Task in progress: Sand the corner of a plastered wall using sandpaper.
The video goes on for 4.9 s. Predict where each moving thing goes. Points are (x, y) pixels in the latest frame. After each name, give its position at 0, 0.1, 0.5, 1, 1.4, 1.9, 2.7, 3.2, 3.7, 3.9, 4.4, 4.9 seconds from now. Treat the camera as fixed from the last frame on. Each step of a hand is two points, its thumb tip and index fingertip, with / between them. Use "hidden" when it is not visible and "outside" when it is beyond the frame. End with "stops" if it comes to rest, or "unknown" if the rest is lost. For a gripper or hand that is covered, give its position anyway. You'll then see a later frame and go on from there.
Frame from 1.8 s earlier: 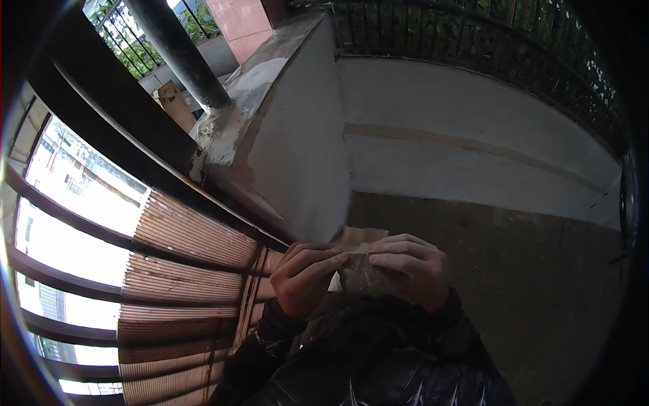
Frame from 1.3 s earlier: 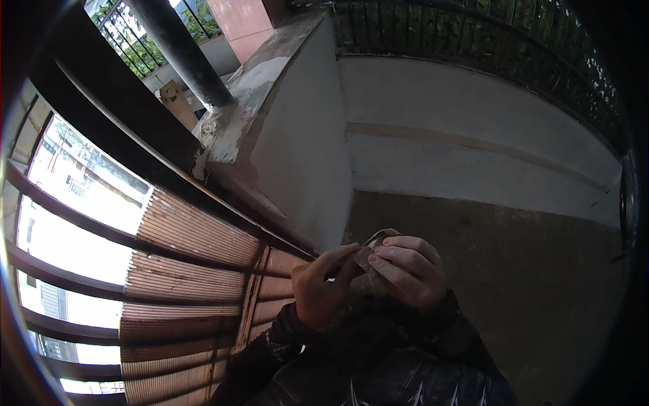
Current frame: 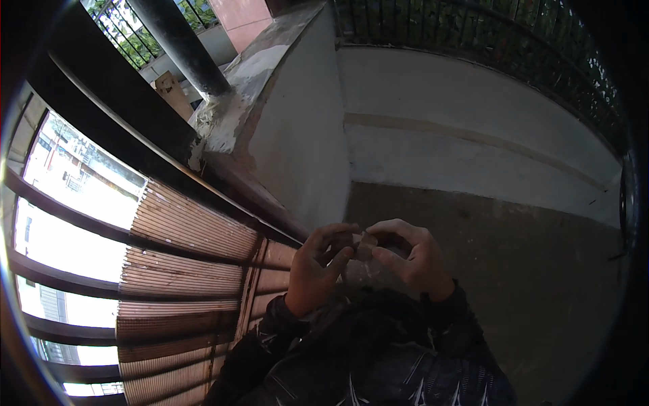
folded brown sandpaper: (363, 247) (361, 244) (354, 250) (349, 260) hidden hidden (349, 225) (339, 204) (342, 159) (344, 139) (360, 119) (370, 118)
left hand: (351, 252)/(348, 228) (352, 252)/(349, 227) (355, 261)/(346, 227) (342, 267)/(340, 249) (308, 297)/(304, 292) (308, 296)/(304, 289) (339, 236)/(324, 215) (325, 206)/(322, 191) (328, 161)/(330, 143) (340, 140)/(333, 120) (384, 122)/(343, 112) (366, 125)/(349, 121)
right hand: (373, 253)/(374, 234) (366, 252)/(367, 234) (360, 254)/(365, 241) (350, 271)/(354, 250) (313, 296)/(310, 286) (307, 297)/(311, 287) (361, 227)/(354, 224) (343, 193)/(338, 199) (349, 158)/(348, 155) (354, 136)/(353, 137) (364, 114)/(362, 113) (381, 112)/(372, 104)

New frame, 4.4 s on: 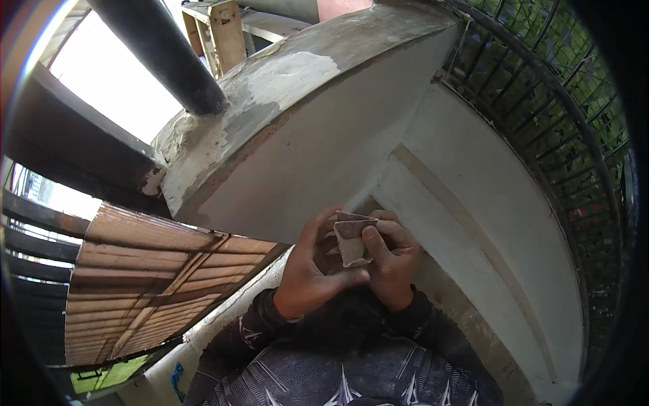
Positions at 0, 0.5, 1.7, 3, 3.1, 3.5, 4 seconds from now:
folded brown sandpaper: (353, 239) (369, 242) (257, 246) (246, 208) (246, 207) (235, 216) (222, 223)
left hand: (366, 273)/(344, 212) (355, 247)/(346, 223) (246, 242)/(250, 229) (164, 232)/(195, 195) (169, 234)/(200, 203) (175, 235)/(203, 210) (171, 236)/(199, 215)
right hand: (364, 233)/(365, 227) (385, 247)/(386, 227) (260, 256)/(258, 236) (238, 207)/(247, 200) (234, 208)/(246, 202) (224, 215)/(231, 213) (218, 222)/(220, 217)

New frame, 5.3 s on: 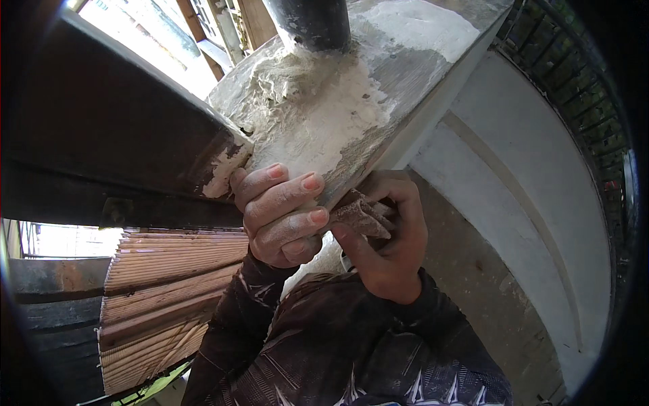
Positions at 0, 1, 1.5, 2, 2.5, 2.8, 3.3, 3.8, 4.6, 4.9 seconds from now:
folded brown sandpaper: (360, 216) (358, 215) (346, 214) (335, 217) (340, 210) (340, 208) hidden hidden (356, 231) (359, 241)
left hand: (300, 250)/(318, 222) (301, 247)/(317, 221) (303, 247)/(318, 221) (287, 260)/(306, 227) (282, 254)/(311, 225) (277, 256)/(311, 225) (277, 261)/(307, 227) (276, 263)/(307, 230) (292, 250)/(319, 225) (290, 252)/(314, 227)
right hand: (340, 227)/(370, 196) (330, 224)/(368, 194) (336, 215)/(347, 216) (344, 211)/(340, 207) (334, 212)/(343, 221) (341, 206)/(347, 213) (342, 212)/(343, 215) (341, 201)/(355, 197) (338, 238)/(355, 203) (331, 262)/(361, 206)

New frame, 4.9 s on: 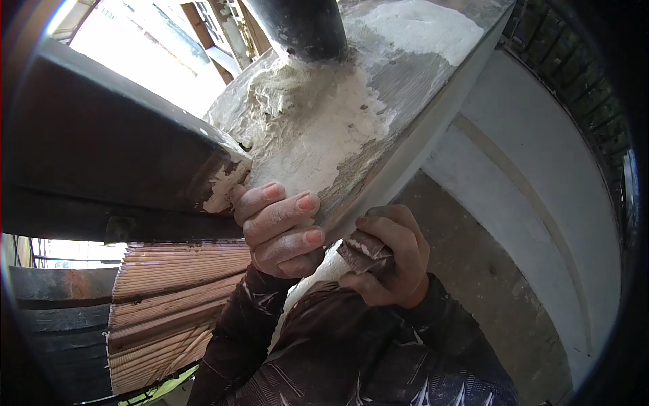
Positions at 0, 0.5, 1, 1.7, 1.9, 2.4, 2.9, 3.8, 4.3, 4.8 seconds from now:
folded brown sandpaper: (364, 253) (367, 251) (366, 248) (390, 245) (382, 240) (367, 238) (370, 234) (369, 238) stops
left hand: (293, 265)/(318, 239) (301, 262)/(318, 236) (304, 262)/(323, 241) (319, 237)/(330, 242) (318, 240)/(329, 243) (314, 255)/(327, 244) (294, 267)/(322, 243) (284, 270)/(317, 237) stops
right hand: (336, 273)/(366, 218) (344, 251)/(363, 221) (363, 245)/(370, 225) (389, 235)/(397, 227) (362, 237)/(373, 224) (342, 232)/(355, 219) (336, 240)/(340, 227) (352, 230)/(344, 226) (340, 235)/(343, 234) (349, 228)/(342, 223)

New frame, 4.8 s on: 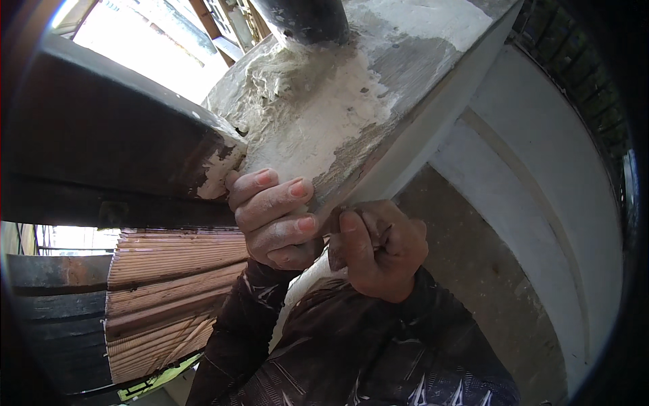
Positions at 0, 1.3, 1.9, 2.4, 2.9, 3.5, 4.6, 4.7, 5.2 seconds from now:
folded brown sandpaper: (369, 230) (379, 219) (408, 296) (544, 356) (553, 341) hidden hidden hidden hidden
left hand: (277, 262)/(310, 227) (284, 252)/(310, 213) (321, 198)/(310, 199) (340, 335)/(341, 325) (377, 346)/(381, 338) (405, 382)/(409, 369) (332, 343)/(341, 325) (318, 330)/(325, 312) (308, 311)/(307, 295)
right hand: (349, 218)/(342, 213) (343, 212)/(352, 216) (403, 290)/(408, 298) (557, 344)/(552, 347) (545, 337)/(538, 340) (435, 403)/(428, 396) (356, 338)/(352, 341) (331, 320)/(328, 323) (323, 306)/(328, 304)

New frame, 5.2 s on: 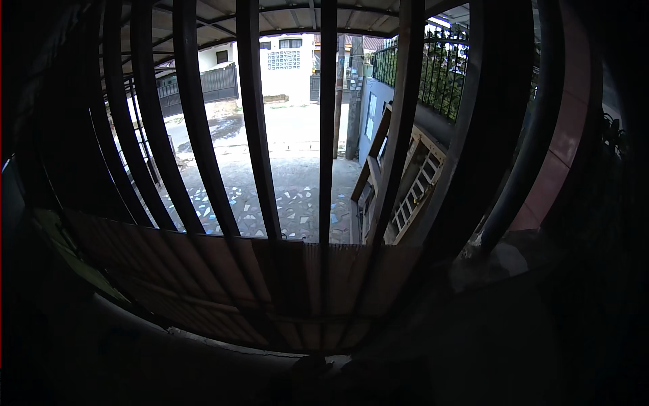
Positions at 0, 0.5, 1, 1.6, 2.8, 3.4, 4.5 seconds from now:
left hand: (332, 365)/(332, 358) (308, 382)/(318, 380) (268, 392)/(282, 388) outside unknown
right hand: (347, 368)/(346, 370) (387, 370)/(379, 371) (423, 391)/(416, 384) outside outside outside outside

